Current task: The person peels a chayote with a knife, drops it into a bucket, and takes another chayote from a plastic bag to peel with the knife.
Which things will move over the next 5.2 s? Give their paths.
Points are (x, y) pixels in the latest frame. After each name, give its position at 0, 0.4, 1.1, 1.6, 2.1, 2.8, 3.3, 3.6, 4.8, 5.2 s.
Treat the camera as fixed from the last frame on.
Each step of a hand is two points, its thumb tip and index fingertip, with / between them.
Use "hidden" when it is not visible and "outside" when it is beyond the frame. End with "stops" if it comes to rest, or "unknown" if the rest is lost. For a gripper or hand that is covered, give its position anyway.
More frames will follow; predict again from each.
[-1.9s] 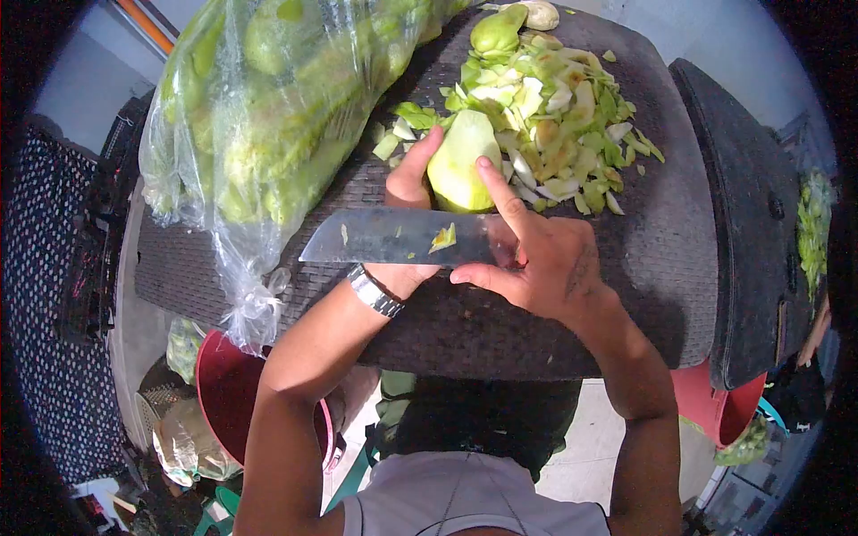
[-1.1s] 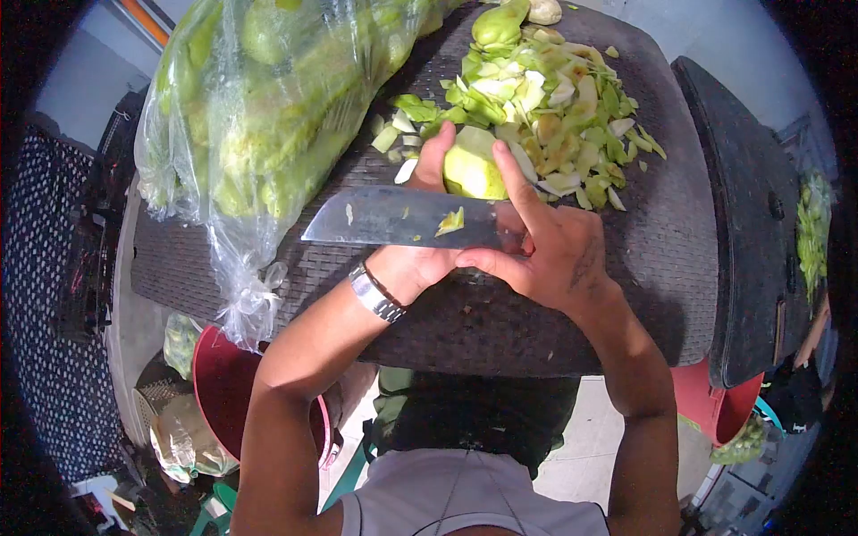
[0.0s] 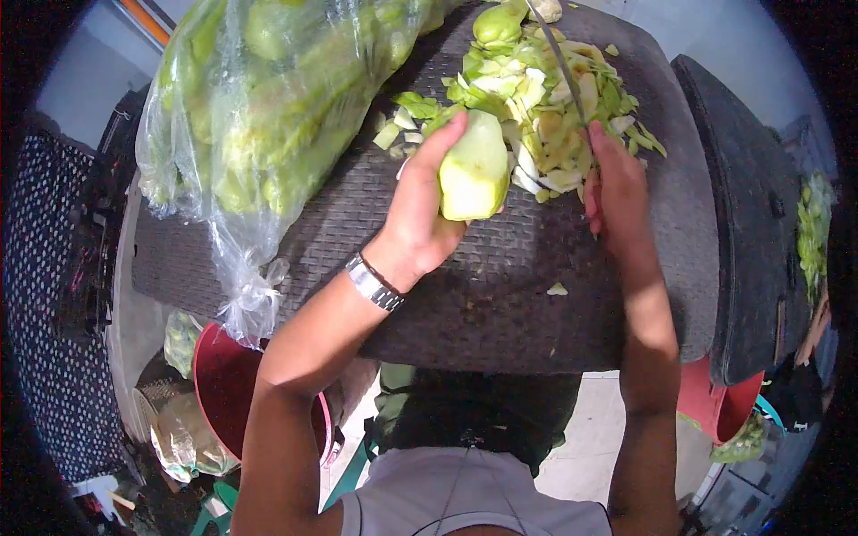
partly peeled chayote: (473, 166) (476, 165) (505, 194) (482, 178) (479, 179) (469, 151) (475, 163) (477, 166) (481, 172) (480, 156)
large kitchen knife: (572, 83) (516, 97) (577, 88) (644, 96) (645, 107) (436, 195) (431, 208) (434, 208) (513, 104) (435, 202)
left hand: (444, 114)/(490, 129) (442, 124)/(487, 130) (480, 134)/(524, 161) (483, 146)/(502, 149) (469, 141)/(507, 148) (437, 133)/(486, 145) (451, 146)/(496, 154) (448, 146)/(491, 152) (456, 135)/(487, 139) (452, 132)/(490, 140)
right hand: (597, 130)/(575, 148) (551, 152)/(569, 133) (561, 151)/(603, 137) (637, 115)/(646, 124) (662, 119)/(636, 129) (477, 246)/(515, 186) (463, 262)/(512, 211) (466, 256)/(518, 212) (541, 163)/(566, 172) (483, 247)/(525, 214)

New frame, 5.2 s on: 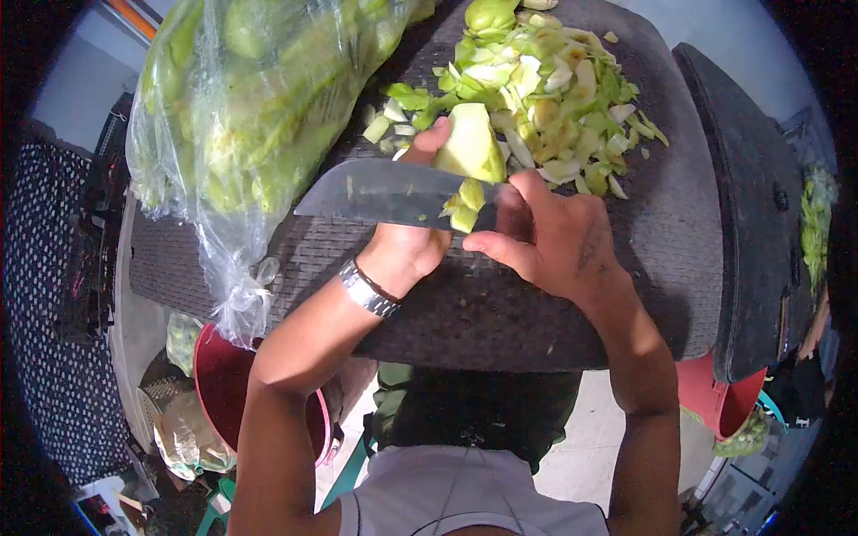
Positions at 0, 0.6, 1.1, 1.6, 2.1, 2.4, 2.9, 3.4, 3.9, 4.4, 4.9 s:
partly peeled chayote: (471, 147) (459, 183) (472, 153) (460, 186) (475, 152) (472, 172) (470, 176) (474, 146) (477, 148) (468, 149) (462, 170)
large kitchen knife: (424, 197) (445, 133) (424, 200) (446, 140) (425, 195) (494, 90) (500, 97) (427, 180) (427, 192) (420, 198) (489, 99)
left hand: (439, 123)/(481, 131) (434, 119)/(474, 123) (446, 125)/(504, 140) (432, 130)/(469, 123) (448, 128)/(498, 134) (454, 131)/(490, 140) (453, 129)/(495, 141) (442, 118)/(487, 132) (432, 119)/(481, 127) (440, 119)/(500, 136) (441, 123)/(487, 138)
right hand: (475, 243)/(518, 208) (502, 198)/(537, 186) (473, 249)/(518, 207) (503, 204)/(545, 182) (480, 238)/(519, 204) (528, 170)/(563, 164) (542, 164)/(577, 158) (483, 230)/(519, 204) (482, 231)/(518, 195) (474, 242)/(512, 205) (525, 163)/(561, 162)

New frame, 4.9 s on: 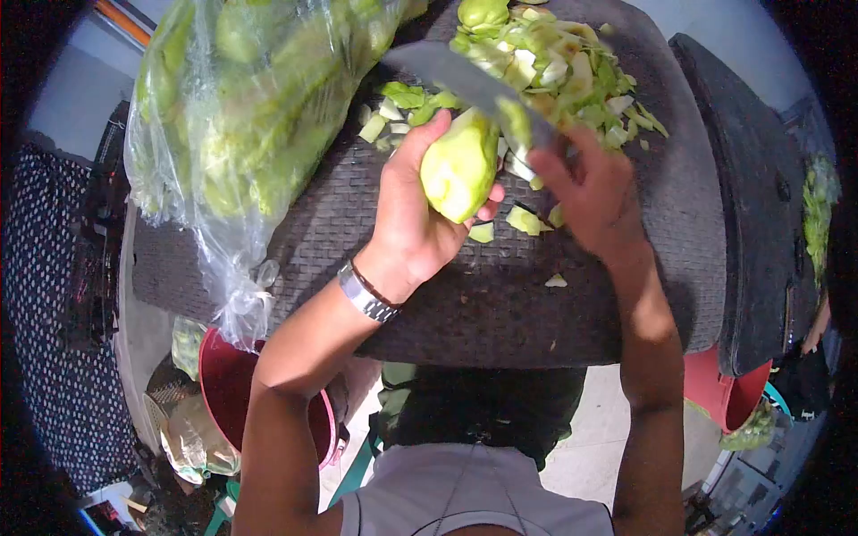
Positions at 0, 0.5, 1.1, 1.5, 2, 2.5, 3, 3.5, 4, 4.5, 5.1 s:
partly peeled chayote: (459, 166) (474, 163) (483, 169) (467, 161) (464, 155) (467, 143) (474, 173) (483, 163) (490, 141) (467, 168) (474, 171)
large kitchen knife: (484, 94) (430, 147) (516, 71) (610, 67) (535, 81) (421, 189) (443, 117) (520, 74) (432, 162) (511, 73) (437, 135)
left hand: (435, 120)/(483, 133) (432, 122)/(478, 128) (471, 118)/(496, 142) (440, 107)/(495, 131) (437, 115)/(491, 126) (430, 112)/(493, 138) (431, 113)/(481, 122) (450, 117)/(511, 132) (445, 126)/(480, 131) (434, 118)/(485, 130) (440, 123)/(483, 130)
right hand: (522, 157)/(559, 156) (487, 203)/(533, 182) (519, 157)/(543, 165) (612, 101)/(590, 134) (545, 148)/(548, 165) (469, 243)/(520, 210) (505, 191)/(541, 188) (546, 148)/(579, 157) (491, 217)/(531, 191) (543, 142)/(557, 159) (499, 197)/(534, 194)

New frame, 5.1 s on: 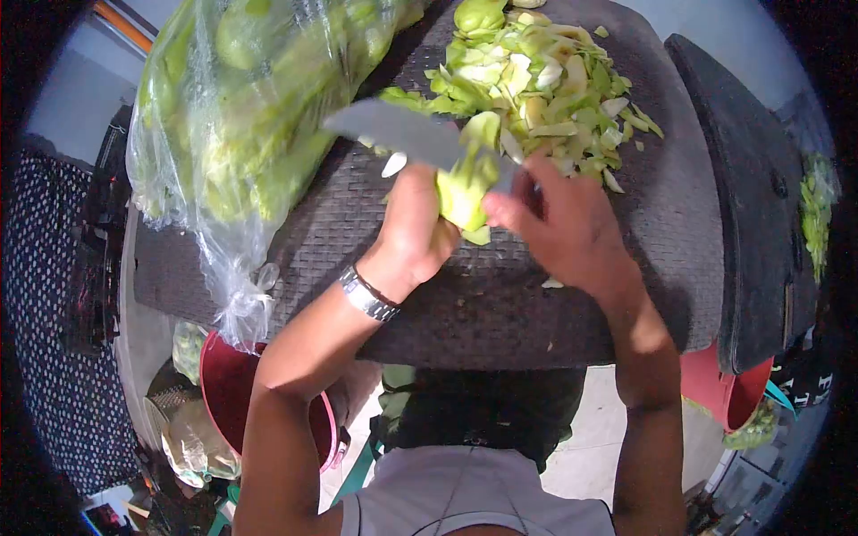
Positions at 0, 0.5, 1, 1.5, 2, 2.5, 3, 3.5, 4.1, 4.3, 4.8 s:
partly peeled chayote: (469, 174) (477, 185) (470, 175) (459, 161) (459, 161) (470, 138) (470, 141) (456, 164) (458, 152) (460, 152) (470, 143)
large kitchen knife: (432, 139) (459, 109) (609, 75) (408, 210) (503, 74) (420, 158) (414, 173) (457, 91) (407, 213) (410, 207) (414, 187)
left hand: (435, 128)/(477, 135) (452, 133)/(496, 150) (443, 122)/(496, 139) (423, 123)/(487, 153) (430, 116)/(479, 141) (419, 127)/(472, 130) (427, 128)/(474, 129) (412, 120)/(471, 132) (424, 123)/(481, 144) (427, 123)/(479, 140) (430, 123)/(489, 133)
right hand: (493, 199)/(528, 196) (525, 168)/(547, 176) (602, 111)/(597, 150) (460, 254)/(506, 221) (533, 139)/(543, 164) (486, 210)/(522, 202) (480, 226)/(520, 209) (521, 176)/(548, 175) (460, 253)/(506, 219) (463, 248)/(506, 212) (482, 229)/(517, 204)

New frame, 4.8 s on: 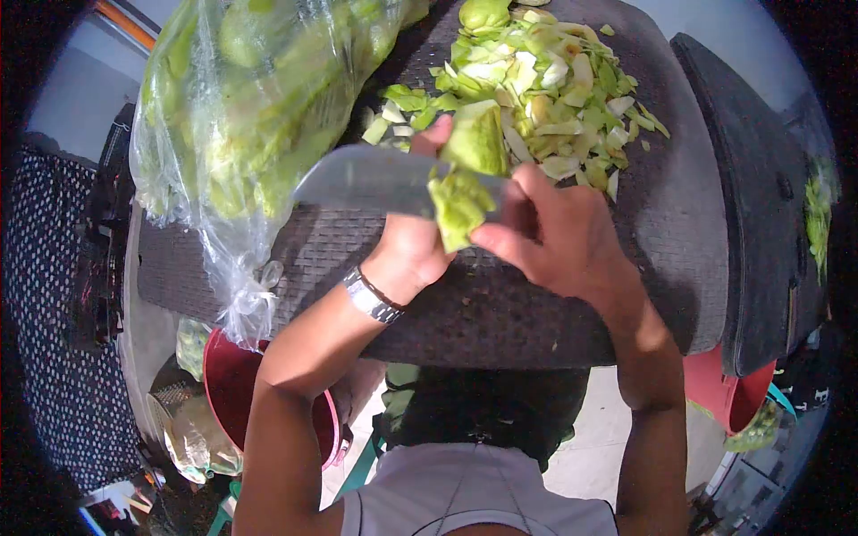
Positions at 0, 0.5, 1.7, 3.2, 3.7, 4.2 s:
partly peeled chayote: (476, 142) (459, 172) (475, 134) (476, 143) (469, 149) (464, 168)
large kitchen knife: (420, 186) (456, 132) (431, 129) (431, 182) (425, 207) (462, 108)
left hand: (436, 121)/(495, 132) (419, 123)/(470, 131) (441, 128)/(479, 130) (443, 125)/(486, 135) (433, 122)/(482, 128) (442, 122)/(478, 134)
right hand: (488, 229)/(523, 204) (512, 191)/(554, 179) (473, 214)/(526, 206) (482, 228)/(532, 198) (480, 247)/(527, 215) (520, 180)/(565, 175)

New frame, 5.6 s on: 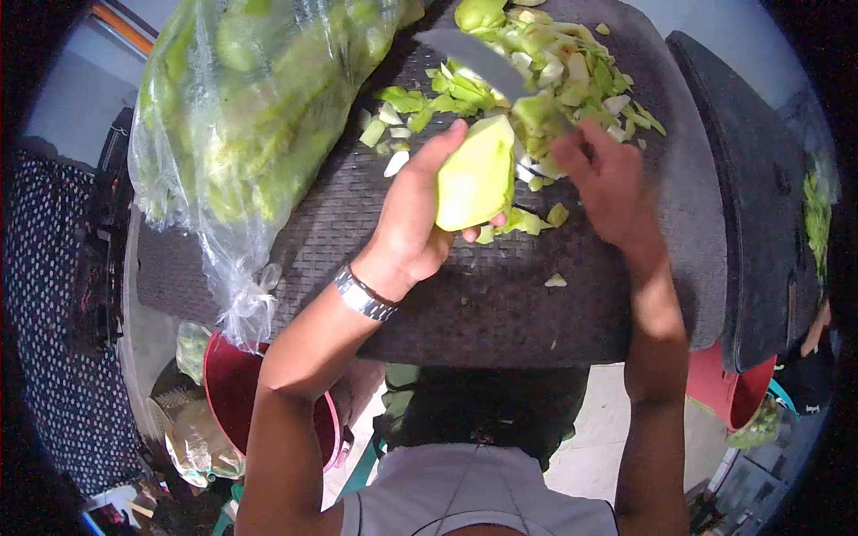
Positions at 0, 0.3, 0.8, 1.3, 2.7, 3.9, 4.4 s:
partly peeled chayote: (476, 173) (464, 150) (471, 152) (481, 147) (489, 151) (464, 155) (430, 141)
large kitchen knife: (503, 75) (418, 209) (422, 206) (425, 179) (433, 171) (532, 115) (646, 56)
left hand: (457, 125)/(497, 151) (435, 117)/(490, 130) (447, 129)/(498, 144) (447, 121)/(486, 132) (450, 142)/(474, 149) (480, 136)/(432, 77) (397, 97)/(457, 121)
right hand: (543, 147)/(574, 158) (475, 248)/(521, 212) (476, 243)/(525, 213) (485, 229)/(532, 207) (490, 216)/(534, 197) (574, 165)/(594, 120) (618, 110)/(601, 105)

